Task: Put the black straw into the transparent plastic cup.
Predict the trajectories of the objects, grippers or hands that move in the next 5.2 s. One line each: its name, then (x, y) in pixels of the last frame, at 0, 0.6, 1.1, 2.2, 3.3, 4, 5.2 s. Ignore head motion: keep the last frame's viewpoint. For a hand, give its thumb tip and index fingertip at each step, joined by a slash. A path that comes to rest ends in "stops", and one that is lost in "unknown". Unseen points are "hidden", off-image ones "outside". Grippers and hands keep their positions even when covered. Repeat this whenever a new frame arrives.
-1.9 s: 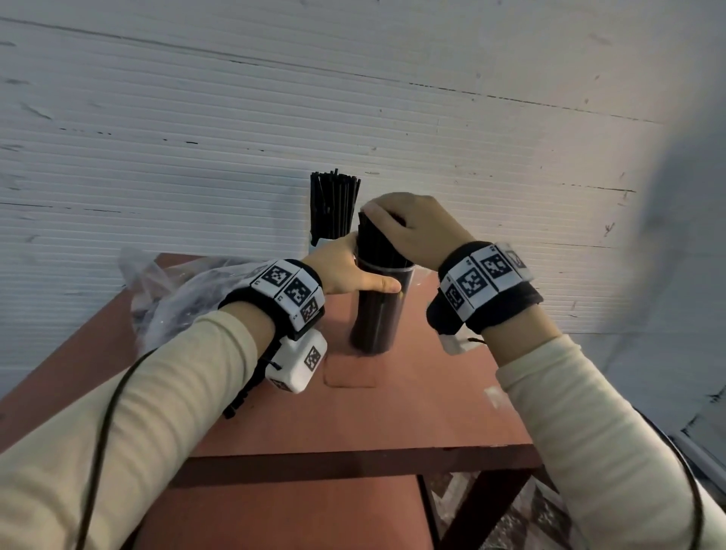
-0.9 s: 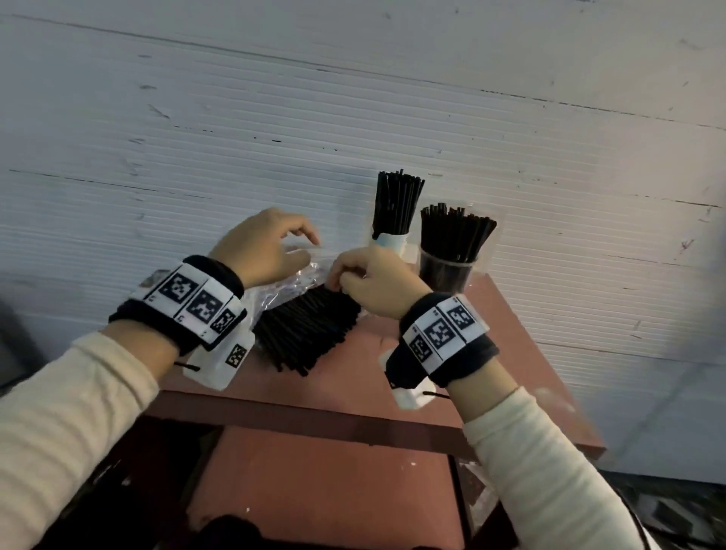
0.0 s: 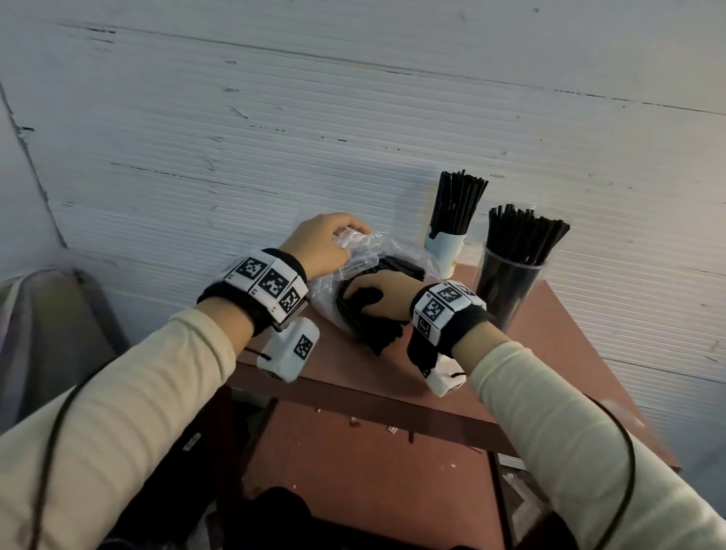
bundle of black straws: (365, 297) (401, 291) (468, 291) (466, 294) (574, 219) (557, 192) (518, 240)
left hand: (341, 250)/(369, 229) (351, 250)/(371, 229) (451, 305)/(462, 275) (499, 317)/(492, 316) (548, 293)/(512, 232) (530, 280)/(502, 240) (525, 281)/(506, 247)
right hand: (365, 309)/(346, 295) (406, 306)/(380, 291) (483, 316)/(452, 296) (471, 246)/(468, 220) (557, 198)/(574, 198) (541, 171)/(551, 181) (522, 203)/(526, 170)

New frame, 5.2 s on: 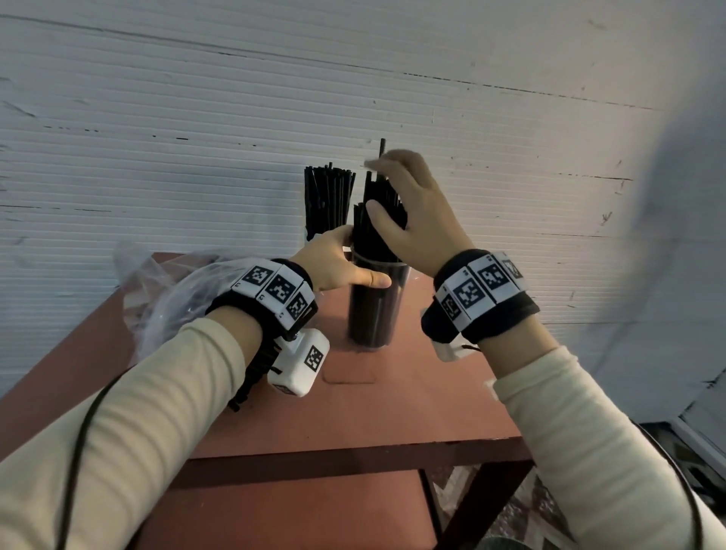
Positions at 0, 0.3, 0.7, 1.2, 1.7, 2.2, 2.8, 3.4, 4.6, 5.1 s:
transparent plastic cup: (375, 303) (376, 303) (376, 303) (375, 306) (365, 314) stops
clear plastic bag of black straws: (195, 302) (195, 302) (195, 302) (195, 302) (208, 328) (216, 321) (214, 316) (199, 305) stops
bundle of black straws: hidden hidden hidden hidden hidden (233, 327) (251, 312) (322, 309) (346, 308) (334, 267)
left hand: (394, 280)/(376, 243) (395, 280)/(376, 248) (391, 281)/(374, 245) (386, 284)/(353, 229) (223, 288)/(225, 260) (181, 285)/(206, 249) (190, 284)/(217, 250) (300, 351)/(315, 291) (391, 326)/(380, 309) (367, 287)/(360, 319)
right hand: (373, 197)/(371, 160) (380, 201)/(374, 191) (373, 190)/(366, 196) (364, 205)/(357, 176) (258, 300)/(260, 310) (217, 356)/(210, 313) (247, 329)/(219, 322) (336, 339)/(300, 331) (322, 269)/(322, 247) (310, 269)/(367, 173)

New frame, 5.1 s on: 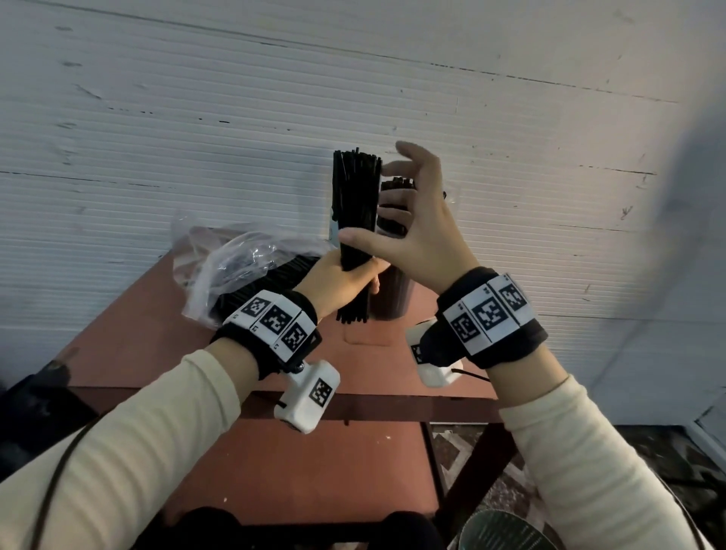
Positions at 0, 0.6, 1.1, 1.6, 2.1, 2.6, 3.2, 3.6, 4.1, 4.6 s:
transparent plastic cup: (392, 286) (392, 286) (396, 268) stops
bundle of black straws: (358, 240) (422, 203) (458, 141) (419, 183) (408, 192) (407, 205) (407, 204) (407, 205) (406, 206) (401, 205)
left hand: (388, 256)/(380, 284) (435, 280)/(408, 230) (415, 254)/(399, 211) (415, 251)/(398, 210) (414, 255)/(396, 215) (415, 253)/(395, 214) (403, 253)/(383, 217) stops
right hand: (343, 230)/(394, 152) (380, 202)/(391, 208) (439, 110)/(446, 118) (394, 167)/(410, 183) (416, 156)/(413, 132) (411, 176)/(430, 141) (427, 176)/(427, 156) (434, 174)/(444, 148) (425, 206)/(425, 198) (415, 194)/(412, 178)

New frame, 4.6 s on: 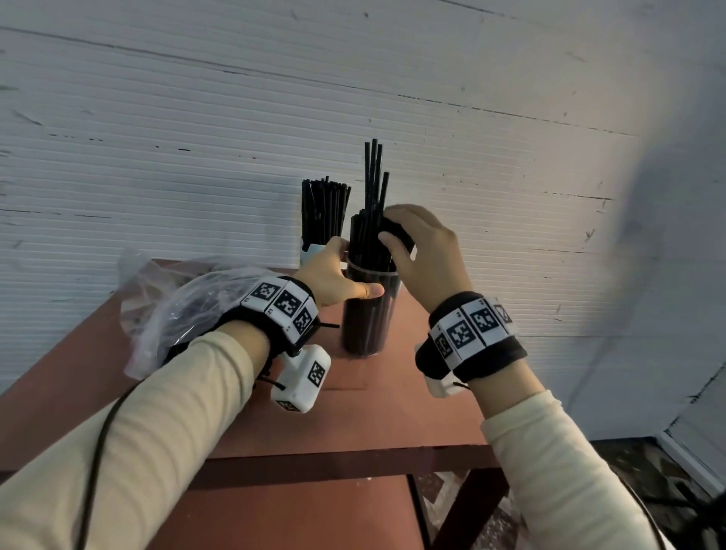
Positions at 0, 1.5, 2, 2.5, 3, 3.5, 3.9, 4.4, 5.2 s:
right hand: (386, 229)/(383, 212) (379, 206)/(387, 176) (388, 213)/(382, 205) (372, 180)/(388, 124) (378, 200)/(374, 183) (377, 213)/(374, 216) (382, 230)/(387, 228) (369, 248)/(371, 258) (381, 224)/(372, 232)

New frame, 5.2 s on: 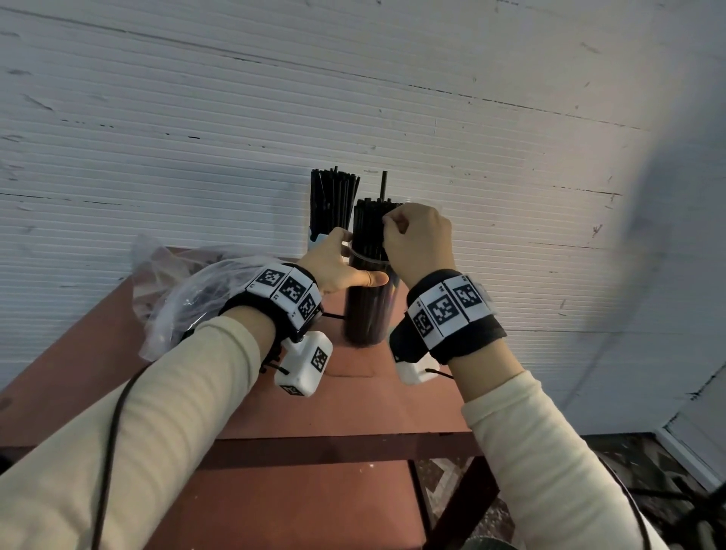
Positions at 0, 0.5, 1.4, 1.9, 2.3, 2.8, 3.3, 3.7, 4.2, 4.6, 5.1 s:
transparent plastic cup: (370, 302) (366, 301) (370, 302) (372, 302) (373, 295) (382, 282) (366, 252) (365, 249) stops
clear plastic jar with label: hidden hidden hidden hidden hidden hidden (420, 229) (420, 229) (409, 239) (413, 252) (383, 279)
clear plastic bag of black straws: (204, 297) (204, 297) (204, 297) (204, 297) (204, 297) (204, 297) (204, 297) (204, 297) (204, 297) (204, 297) (248, 306)
left hand: (384, 278)/(355, 242) (382, 279)/(356, 244) (383, 279)/(357, 245) (383, 280)/(363, 245) (389, 271)/(371, 237) (351, 231)/(330, 204) (342, 233)/(314, 210) (341, 233)/(314, 217) (345, 232)/(328, 229) (341, 227)/(321, 230) (283, 253)/(284, 244)
right hand: (392, 214)/(383, 221) (380, 213)/(376, 213) (373, 216)/(369, 198) (379, 214)/(377, 191) (392, 238)/(420, 203) (391, 237)/(407, 231) (377, 216)/(385, 215) (373, 211)/(397, 204) (403, 210)/(437, 203) (409, 223)/(444, 212) (378, 242)/(417, 224)

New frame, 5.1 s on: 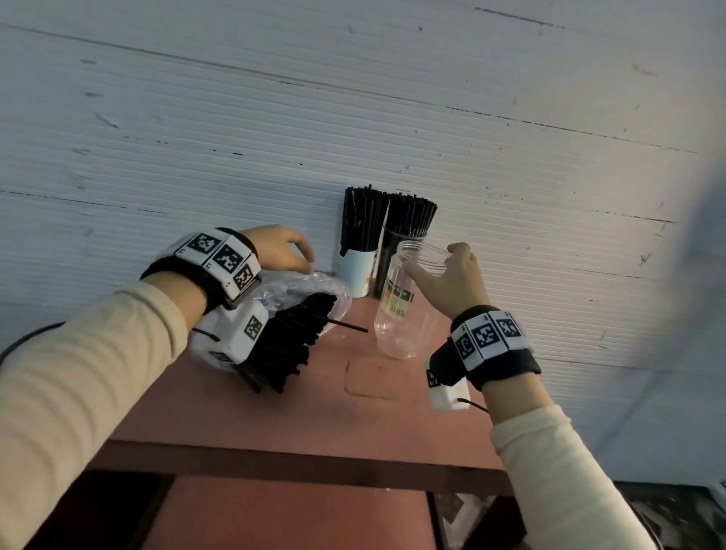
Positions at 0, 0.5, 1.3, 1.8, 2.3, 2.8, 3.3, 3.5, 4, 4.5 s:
clear plastic bag of black straws: (276, 318) (266, 318) (242, 313) (216, 309) (198, 311) (201, 325) (191, 380) stops
bundle of black straws: hidden hidden hidden hidden (253, 306) (291, 306) (369, 321) (393, 283) (373, 334) (368, 330)
left hand: (313, 268)/(314, 259) (241, 302)/(279, 294) (228, 287)/(268, 256) (218, 273)/(268, 244) (223, 268)/(266, 236) (229, 273)/(268, 244) (358, 325)/(372, 313) (394, 309)/(393, 303) (414, 375)/(400, 345) (406, 346)/(390, 353)
right hand: (407, 263)/(448, 245) (388, 263)/(438, 229) (323, 327)/(316, 317) (249, 314)/(264, 285) (260, 307)/(249, 298) (298, 325)/(275, 313) (363, 348)/(340, 309) (390, 257)/(389, 205) (365, 284)/(359, 268) (355, 285)/(399, 218)

